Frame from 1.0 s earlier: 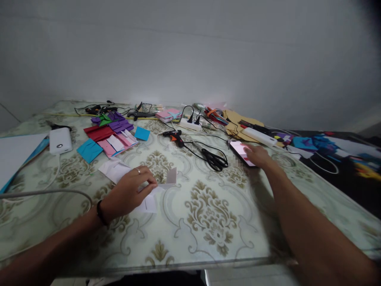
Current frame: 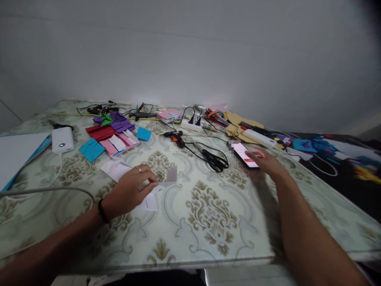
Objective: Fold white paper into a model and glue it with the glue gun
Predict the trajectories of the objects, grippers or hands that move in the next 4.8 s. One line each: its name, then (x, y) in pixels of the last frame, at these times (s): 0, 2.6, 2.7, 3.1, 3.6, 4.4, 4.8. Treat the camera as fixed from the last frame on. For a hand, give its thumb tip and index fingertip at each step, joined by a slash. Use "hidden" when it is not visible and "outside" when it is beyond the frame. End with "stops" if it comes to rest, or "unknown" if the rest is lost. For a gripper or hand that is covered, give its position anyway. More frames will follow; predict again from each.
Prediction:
left hand: (155, 181)/(155, 186) (157, 184)/(157, 187) (157, 183)/(157, 186) (157, 182)/(155, 186) (161, 188)/(161, 190) (157, 189)/(156, 195) (153, 185)/(153, 191)

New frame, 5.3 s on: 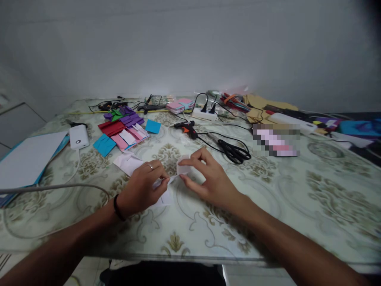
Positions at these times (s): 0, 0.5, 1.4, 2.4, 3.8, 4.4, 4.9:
white folded paper strip: (174, 178) (173, 176) (171, 187) (175, 183) (172, 183) (172, 187) (173, 192)
left hand: (167, 178)/(167, 182) (169, 177)/(169, 181) (171, 181)/(172, 184) (167, 182)/(169, 184) (169, 184)/(171, 179) (173, 184)/(177, 186) (175, 189)/(176, 194)
right hand: (183, 173)/(179, 164) (181, 177)/(175, 173) (179, 181)/(175, 183) (186, 176)/(184, 179) (182, 178)/(181, 181) (182, 180)/(181, 182) (180, 188)/(180, 188)

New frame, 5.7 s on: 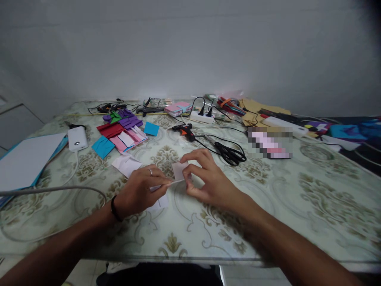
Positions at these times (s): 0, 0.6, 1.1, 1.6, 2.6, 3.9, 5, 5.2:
white folded paper strip: (174, 181) (171, 178) (172, 182) (175, 188) (171, 186) (170, 205) (172, 184) (172, 180)
left hand: (168, 184)/(174, 187) (166, 178)/(170, 181) (170, 185)/(168, 182) (172, 187)/(168, 193) (173, 188)/(176, 182) (174, 199)/(170, 202) (169, 185)/(170, 186) (171, 185)/(168, 190)
right hand: (187, 179)/(186, 181) (184, 175)/(178, 164) (180, 180)/(174, 169) (176, 179)/(180, 188) (175, 182)/(181, 197) (177, 181)/(188, 197) (187, 173)/(183, 144) (184, 175)/(174, 161)

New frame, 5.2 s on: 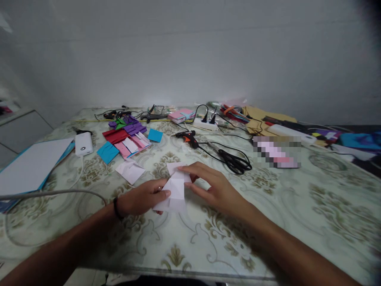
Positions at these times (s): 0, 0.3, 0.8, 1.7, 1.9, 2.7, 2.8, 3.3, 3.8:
white folded paper strip: (175, 188) (176, 190) (175, 184) (172, 183) (175, 186) (178, 200) (179, 201) (173, 202) (169, 200)
left hand: (174, 194)/(171, 199) (176, 192)/(171, 210) (165, 167)/(174, 176) (175, 193)/(172, 173) (177, 200)/(173, 171) (173, 189)/(178, 176) (171, 187)/(177, 177) (179, 203)/(176, 174) (173, 203)/(174, 175)
right hand: (188, 184)/(178, 168) (187, 184)/(177, 171) (191, 181)/(182, 173) (185, 185)/(174, 174) (184, 187)/(174, 174) (183, 191)/(174, 182) (182, 193)/(174, 187) (177, 193)/(173, 179) (186, 183)/(179, 165)

